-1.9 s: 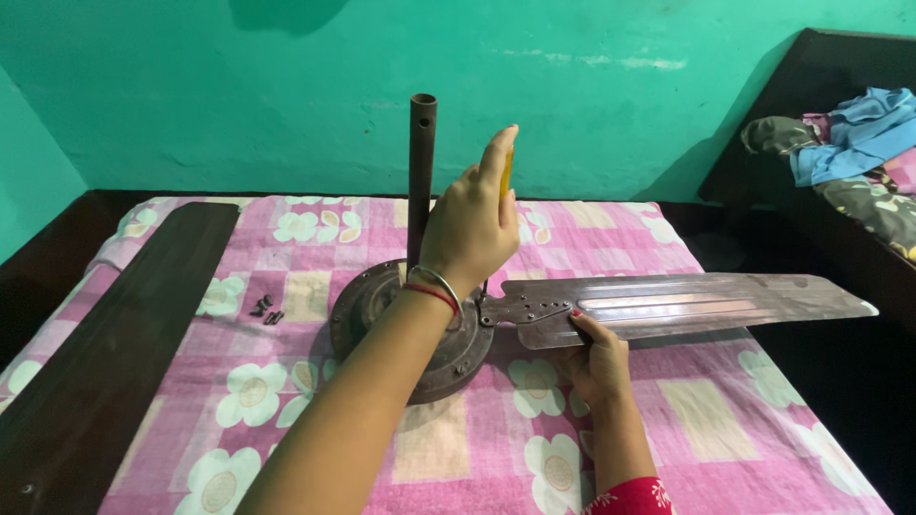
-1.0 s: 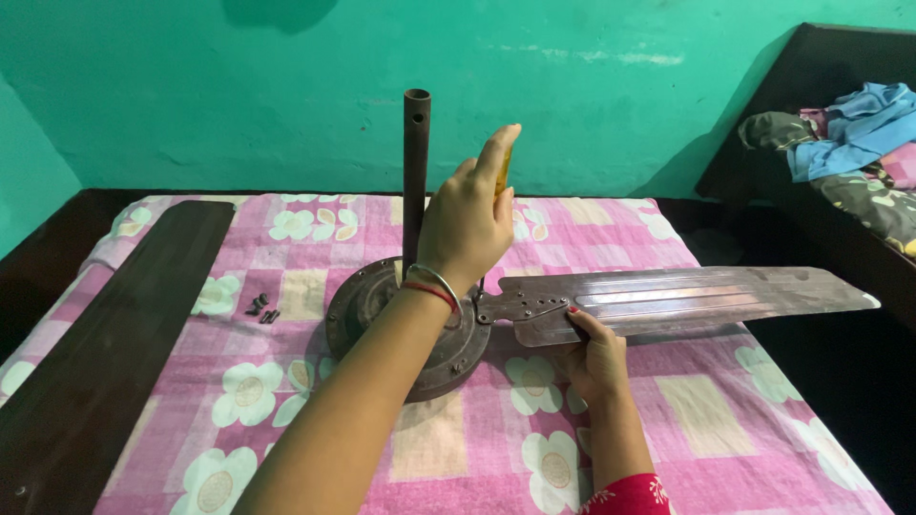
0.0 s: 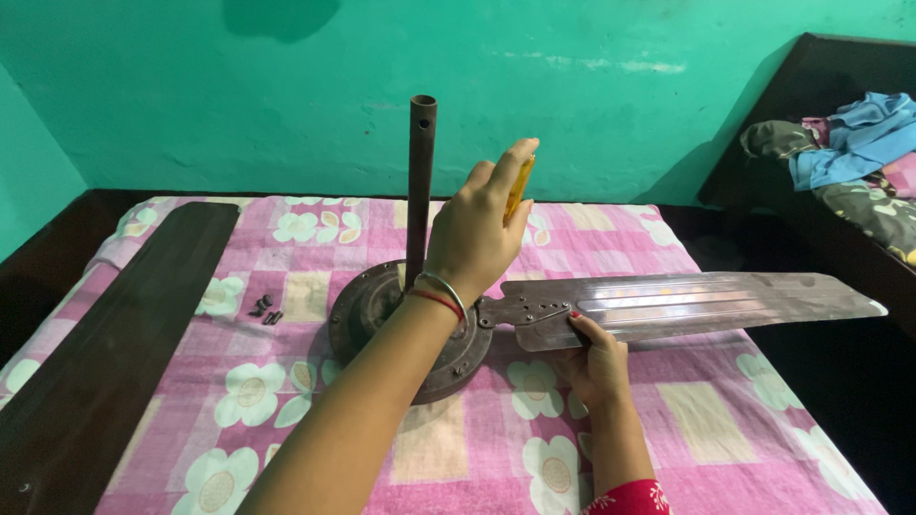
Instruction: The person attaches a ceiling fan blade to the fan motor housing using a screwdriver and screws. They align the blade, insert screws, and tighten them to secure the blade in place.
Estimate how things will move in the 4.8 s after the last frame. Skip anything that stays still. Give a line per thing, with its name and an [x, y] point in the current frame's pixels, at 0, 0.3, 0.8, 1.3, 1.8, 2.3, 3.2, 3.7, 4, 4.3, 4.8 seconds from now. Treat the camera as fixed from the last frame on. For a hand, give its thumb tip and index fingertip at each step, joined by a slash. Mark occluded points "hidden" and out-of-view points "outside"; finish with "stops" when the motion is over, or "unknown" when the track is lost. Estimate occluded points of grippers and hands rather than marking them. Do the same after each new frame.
yellow-handled screwdriver: [515, 196] [511, 197] [559, 289] [493, 410] stops
brown fan blade: [691, 303] [692, 303] [687, 306] [682, 304] [678, 302] [662, 303] [651, 314] [655, 313] [655, 317] stops
small dark screw: [481, 298] [481, 298] [481, 298] [481, 298] [354, 283] [244, 271] [267, 318] [280, 312] [288, 309] stops
left hand: [529, 206]/[529, 140] [529, 200]/[527, 135] [564, 318]/[564, 251] [518, 361]/[524, 360] [487, 303]/[493, 296] [247, 272]/[244, 258] [264, 310]/[258, 305] [316, 284]/[309, 280] [464, 316]/[455, 315] [570, 294]/[561, 286] [591, 307]/[569, 290]
right hand: [576, 314]/[568, 312] [577, 317]/[569, 311] [579, 321]/[571, 311] [579, 315]/[570, 312] [579, 314]/[572, 310] [575, 314]/[571, 308] [578, 320]/[575, 316] [577, 321]/[572, 314] [578, 320]/[572, 312] [601, 319]/[591, 306] [610, 331]/[638, 331]

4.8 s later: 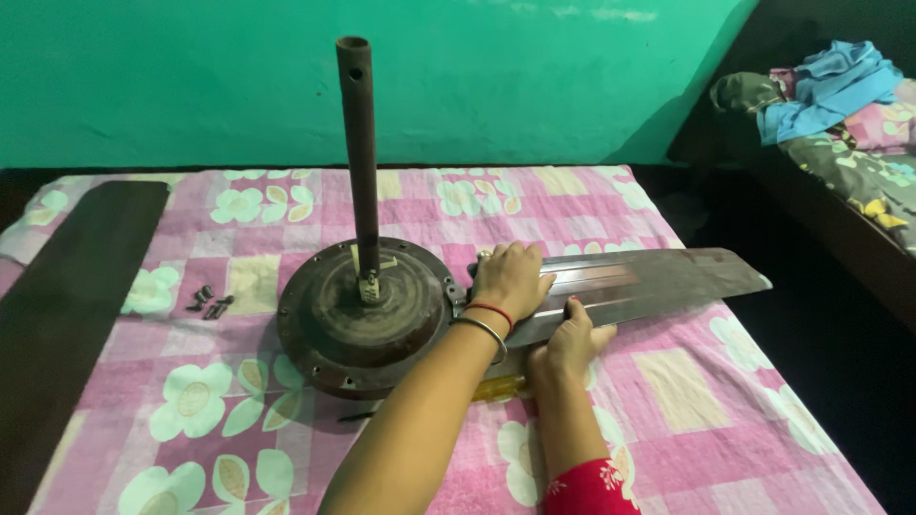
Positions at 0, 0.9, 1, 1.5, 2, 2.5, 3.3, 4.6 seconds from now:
brown fan blade: [615, 288] [385, 237] [328, 220] outside outside [39, 377] [50, 398] [66, 394]
left hand: [554, 277]/[531, 261] [314, 252]/[316, 266] [232, 249]/[242, 266] outside outside outside outside [62, 376]/[5, 325]
right hand: [573, 302]/[601, 299] [395, 272]/[404, 242] [332, 274]/[349, 238] outside/[116, 189] outside [29, 385]/[90, 386] [43, 359]/[78, 346] [156, 444]/[143, 373]

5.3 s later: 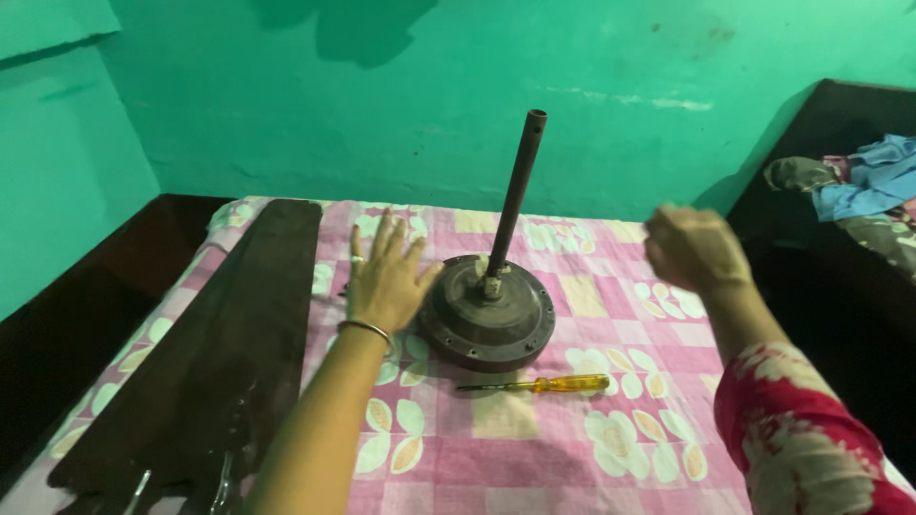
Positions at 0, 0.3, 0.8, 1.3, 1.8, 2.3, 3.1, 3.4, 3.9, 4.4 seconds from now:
left hand: [438, 265]/[419, 237] [464, 276]/[456, 258] [448, 283]/[448, 266] [426, 286]/[426, 277] [430, 275]/[429, 268] [438, 323]/[414, 309] [425, 306]/[416, 293] [419, 289]/[415, 283] [427, 284]/[423, 274] [432, 309]/[431, 271]
right hand: [650, 231]/[662, 230] [676, 185]/[702, 174] [542, 274]/[526, 278] [541, 279]/[528, 271] [541, 290]/[528, 301] [548, 292]/[535, 304] [554, 297]/[543, 312] [557, 296]/[544, 309] [555, 325]/[546, 336] [574, 390]/[561, 374]

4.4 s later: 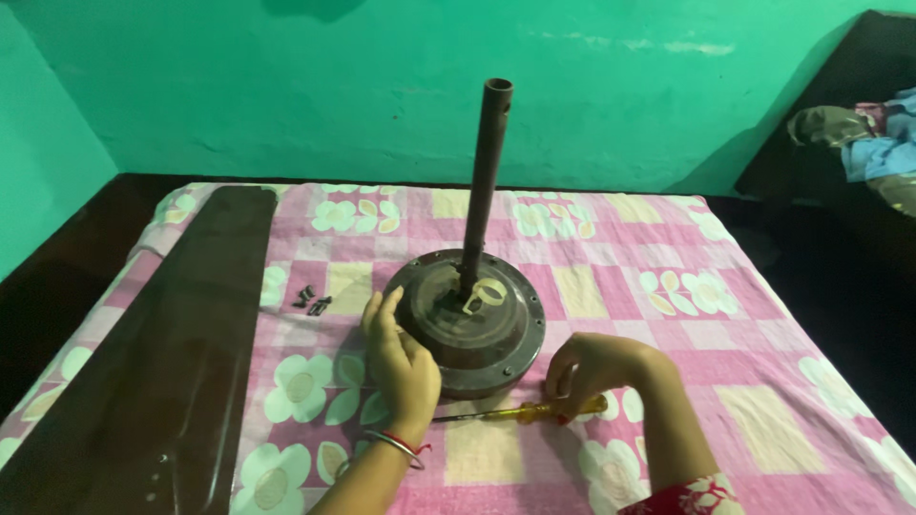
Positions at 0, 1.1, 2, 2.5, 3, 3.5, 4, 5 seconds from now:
yellow-handled screwdriver: [532, 412] [436, 288] [458, 292] [518, 313] [551, 322] [524, 307] [527, 299] [520, 302]
left hand: [399, 334]/[395, 290] [455, 286]/[438, 266] [474, 292]/[444, 234] [494, 339]/[521, 282] [548, 333]/[563, 253] [538, 311]/[522, 234] [543, 307]/[528, 227] [539, 310]/[517, 230]
right hand: [567, 422]/[554, 399] [499, 298]/[511, 263] [506, 359]/[515, 306] [515, 395]/[519, 350] [520, 375]/[526, 366] [517, 373]/[518, 354] stops

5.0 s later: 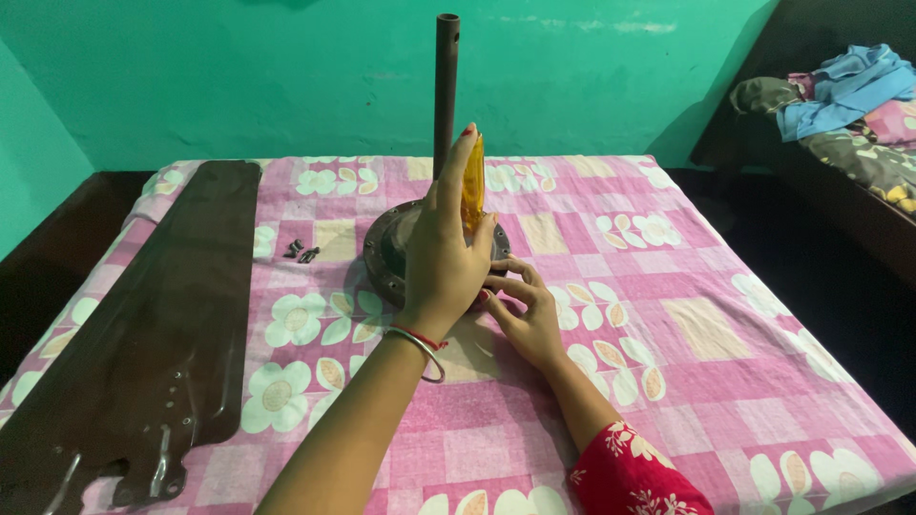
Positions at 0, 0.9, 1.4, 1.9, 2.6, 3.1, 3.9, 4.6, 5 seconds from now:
yellow-handled screwdriver: [472, 197] [479, 189] [495, 176] [452, 182] [505, 172] [493, 170] [499, 165] [499, 169] [505, 173]
left hand: [492, 215]/[465, 134] [494, 207]/[475, 126] [509, 185]/[506, 109] [480, 185]/[449, 114] [517, 182]/[520, 114] [511, 177]/[502, 116] [516, 170]/[509, 106] [518, 173]/[512, 110] [526, 174]/[520, 108]
right hand: [486, 297]/[480, 278] [484, 295]/[478, 278] [482, 295]/[480, 280] [482, 293]/[481, 281] [489, 285]/[487, 260] [491, 291]/[481, 277] stops

